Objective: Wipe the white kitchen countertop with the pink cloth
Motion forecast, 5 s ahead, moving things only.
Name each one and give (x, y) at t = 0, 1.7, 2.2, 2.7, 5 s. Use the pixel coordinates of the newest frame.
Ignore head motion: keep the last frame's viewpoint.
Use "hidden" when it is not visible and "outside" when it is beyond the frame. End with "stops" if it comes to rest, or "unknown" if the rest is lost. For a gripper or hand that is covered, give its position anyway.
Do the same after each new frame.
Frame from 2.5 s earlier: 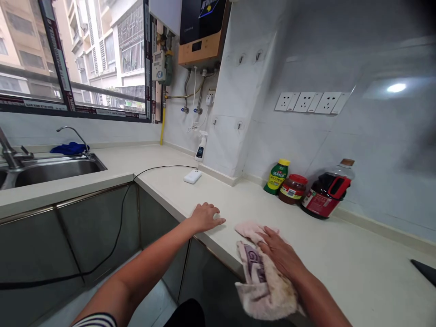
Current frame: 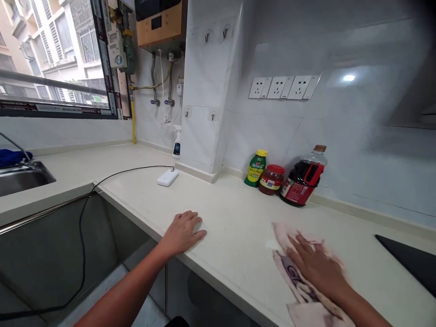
pink cloth: (307, 275) hidden outside (259, 243) hidden

